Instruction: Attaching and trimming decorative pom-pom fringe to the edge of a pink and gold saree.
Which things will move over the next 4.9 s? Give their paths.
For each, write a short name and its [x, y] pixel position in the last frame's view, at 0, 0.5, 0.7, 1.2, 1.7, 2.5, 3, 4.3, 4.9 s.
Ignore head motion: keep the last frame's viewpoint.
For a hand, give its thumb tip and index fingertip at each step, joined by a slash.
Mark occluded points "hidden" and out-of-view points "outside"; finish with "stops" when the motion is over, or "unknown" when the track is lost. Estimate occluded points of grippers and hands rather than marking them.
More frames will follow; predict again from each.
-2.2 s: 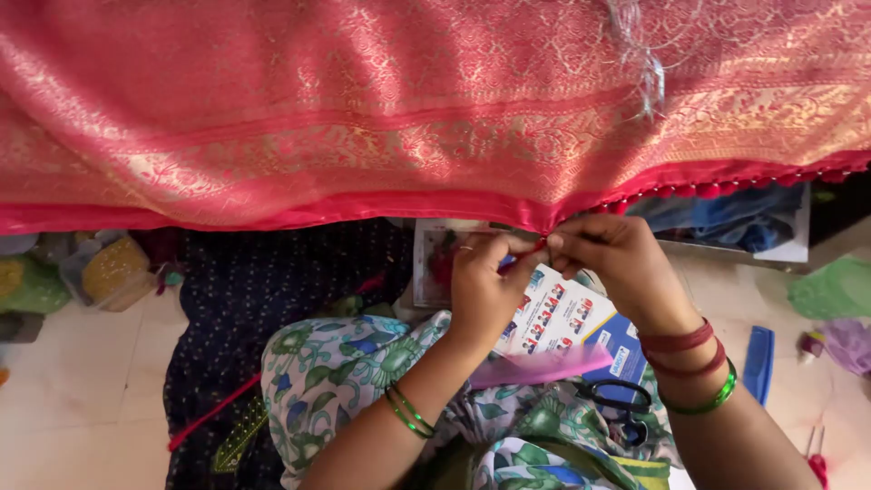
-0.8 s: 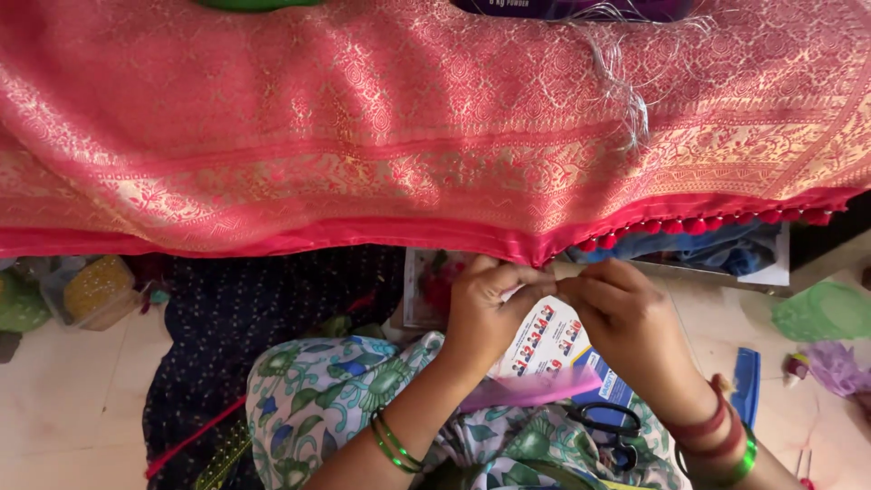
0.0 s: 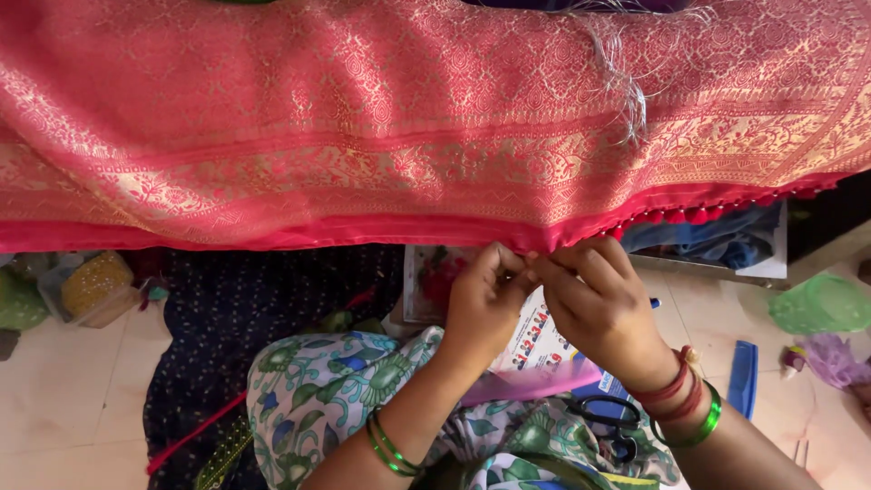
red thread bundle with needle: [525, 269] [539, 263] [538, 255] [556, 259] [542, 265] [548, 245] [518, 269] [543, 260] [530, 263]
left hand: [537, 272]/[528, 274] [544, 279]/[536, 274] [538, 286]/[540, 280] [539, 287]/[568, 257] [534, 265]/[528, 260] [545, 264]/[549, 253] [523, 256]/[522, 254] [548, 275]/[541, 269] [517, 239]/[512, 244]
right hand: [551, 281]/[538, 261] [570, 260]/[569, 247] [566, 233]/[564, 228] [567, 279]/[565, 263] [580, 276]/[566, 264] [577, 279]/[568, 268] [546, 253]/[540, 234] [566, 273]/[564, 263] [567, 265]/[569, 265]

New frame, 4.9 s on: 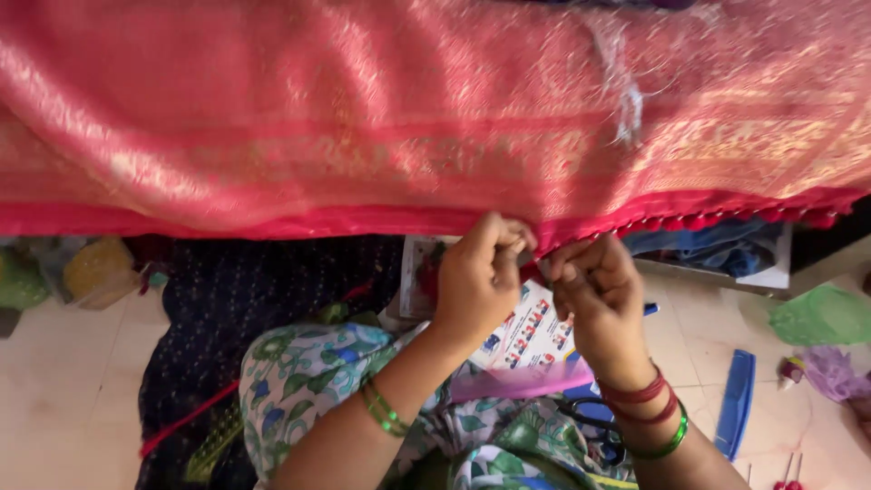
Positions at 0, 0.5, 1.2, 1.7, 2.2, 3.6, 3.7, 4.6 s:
black-handled scissors: [585, 419] [585, 419] [585, 419] [649, 425] [602, 317] [566, 238] [566, 239] [572, 409]
red thread bundle with needle: [528, 261] [531, 260] [519, 245] [525, 227] [512, 232] [505, 234] [505, 236] [486, 256]
pink and gold saree: [435, 131] [434, 105] stops
left hand: [516, 237]/[510, 242] [536, 278]/[536, 273] [524, 263]/[522, 263] [530, 238]/[526, 225] [504, 237]/[495, 242] [509, 231]/[523, 232] [508, 232]/[521, 234] [495, 229]/[508, 236]
right hand: [566, 265]/[568, 265] [550, 333]/[547, 326] [616, 459]/[604, 423] [671, 471]/[644, 431] [651, 371]/[659, 370] [609, 294]/[639, 246] [609, 296]/[641, 248] [622, 433]/[611, 415]

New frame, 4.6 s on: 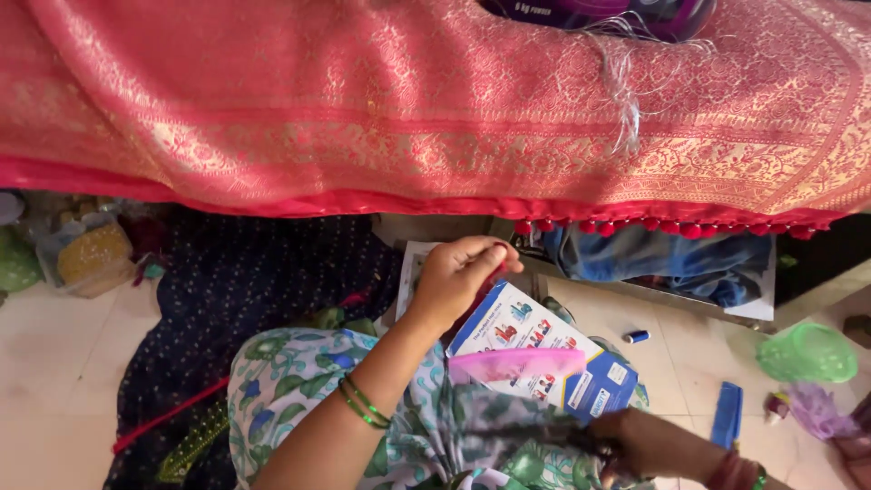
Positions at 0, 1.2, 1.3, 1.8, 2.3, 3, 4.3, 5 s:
black-handled scissors: [565, 436] [535, 421] stops
red thread bundle with needle: [490, 276] [460, 315] [443, 316] [467, 281] [486, 277] [533, 293] [616, 394] [598, 395]
left hand: [501, 250]/[512, 259] [453, 312]/[481, 341] [422, 309]/[453, 327] [428, 283]/[427, 262] [407, 329]/[402, 320] [480, 324]/[469, 325] [527, 236]/[536, 221] [552, 235]/[553, 215]
right hand: [611, 466]/[601, 446] [505, 322]/[469, 321] [498, 320]/[463, 313] [511, 250]/[512, 238] [501, 264]/[501, 259] [648, 254]/[640, 256] [546, 384]/[542, 376] [576, 484]/[559, 442]

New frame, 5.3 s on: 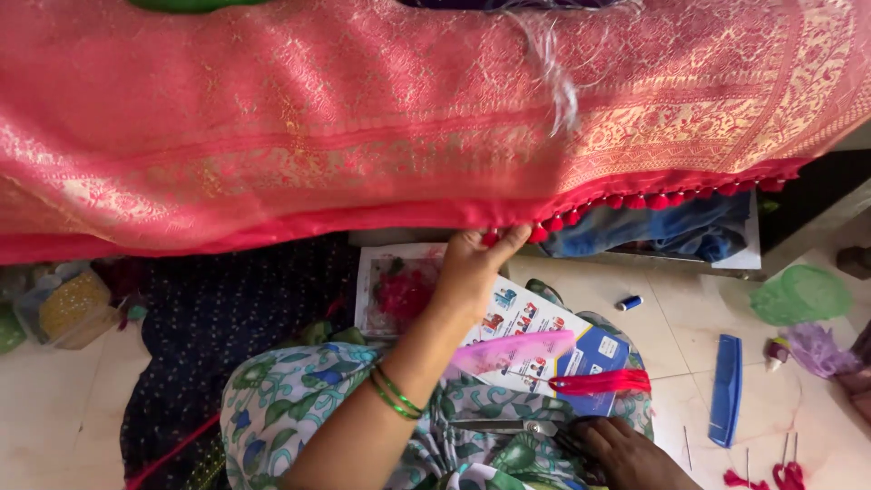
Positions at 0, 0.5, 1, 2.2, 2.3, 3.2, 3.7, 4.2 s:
red thread bundle with needle: [599, 382] [599, 382] [599, 382] [603, 374] [602, 374] [640, 364] [684, 328] [553, 346]
pink and gold saree: [395, 131] [388, 130] [393, 132] [378, 131] [376, 131] [402, 131] [393, 127] [404, 127]
left hand: [524, 231]/[523, 214] [470, 200]/[492, 205] [486, 211]/[500, 206] [467, 205]/[508, 204] [466, 205]/[510, 206] [515, 214]/[512, 192] [517, 227]/[532, 218] [568, 332]/[556, 331]
right hand: [601, 469]/[579, 429] [601, 466]/[574, 420] [559, 419]/[547, 388] [529, 389]/[514, 371] [526, 388]/[510, 367] [639, 337]/[632, 330] [725, 287]/[718, 275] [567, 308]/[566, 304]

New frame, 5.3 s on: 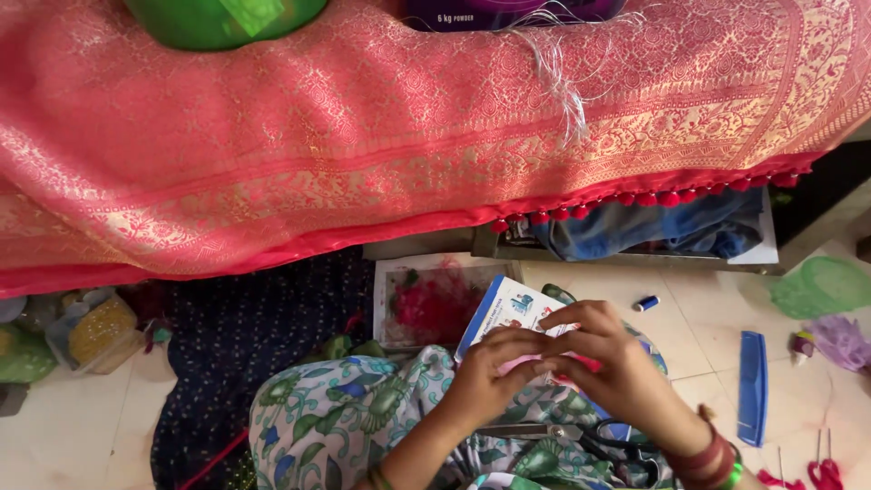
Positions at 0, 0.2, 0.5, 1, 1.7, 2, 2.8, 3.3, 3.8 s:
pink comb: [528, 365] [528, 365] [528, 365] [528, 365] [554, 360] [664, 370] [676, 343] [669, 341] [692, 341]
red thread bundle with needle: [569, 367] [555, 378] [517, 353] [404, 350] [461, 293] [574, 318] [611, 350] [622, 360] [613, 358]
left hand: [542, 366]/[548, 348] [543, 376]/[547, 361] [512, 350]/[518, 345] [295, 334]/[299, 327] [459, 295]/[462, 289] [640, 356]/[644, 345] [554, 332]/[560, 325] [559, 343]/[557, 348] [541, 346]/[540, 352]
right hand: [551, 367]/[548, 353] [539, 364]/[539, 356] [529, 362]/[519, 357] [527, 371]/[525, 378] [594, 381]/[589, 365] [634, 400]/[620, 385] [686, 382]/[670, 378] [668, 381]/[674, 389] [682, 377]/[683, 384]

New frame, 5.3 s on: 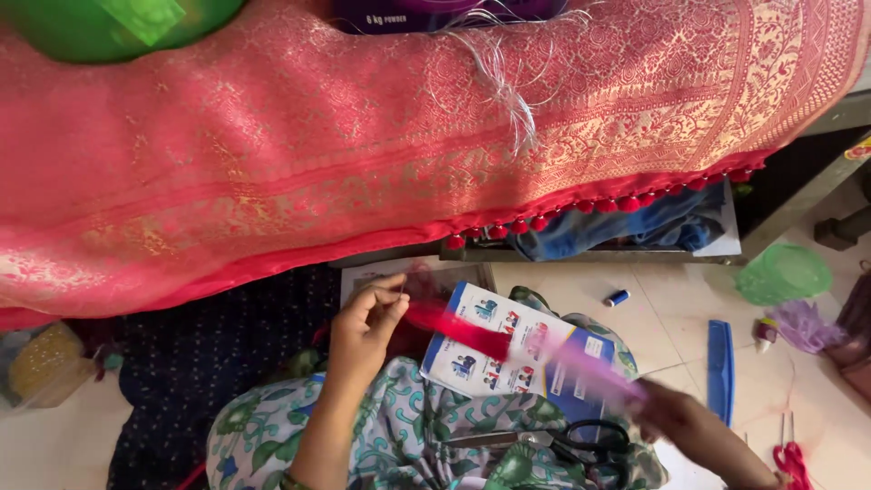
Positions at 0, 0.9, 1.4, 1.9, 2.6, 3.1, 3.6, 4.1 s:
pink comb: [588, 370] [511, 408] stops
red thread bundle with needle: [456, 328] [521, 316] [503, 313] [487, 310] [467, 315] [507, 299] [461, 292] [471, 288]
pink and gold saree: [361, 161] [361, 161] [343, 183] [275, 193] [275, 198] [311, 174] [347, 155] [316, 175]
left hand: [403, 300]/[401, 300] [467, 366]/[457, 368] [438, 266]/[441, 262] [450, 297]/[451, 281] [451, 300]/[463, 296] [464, 282]/[470, 301] [460, 265]/[476, 291] [466, 267]/[492, 286]
right hand: [650, 399]/[638, 387] [662, 223]/[649, 238] [619, 263]/[613, 258] [497, 295]/[484, 288] [477, 299]/[470, 299] [500, 302]/[508, 298] [485, 280]/[481, 275] [518, 237]/[530, 238]

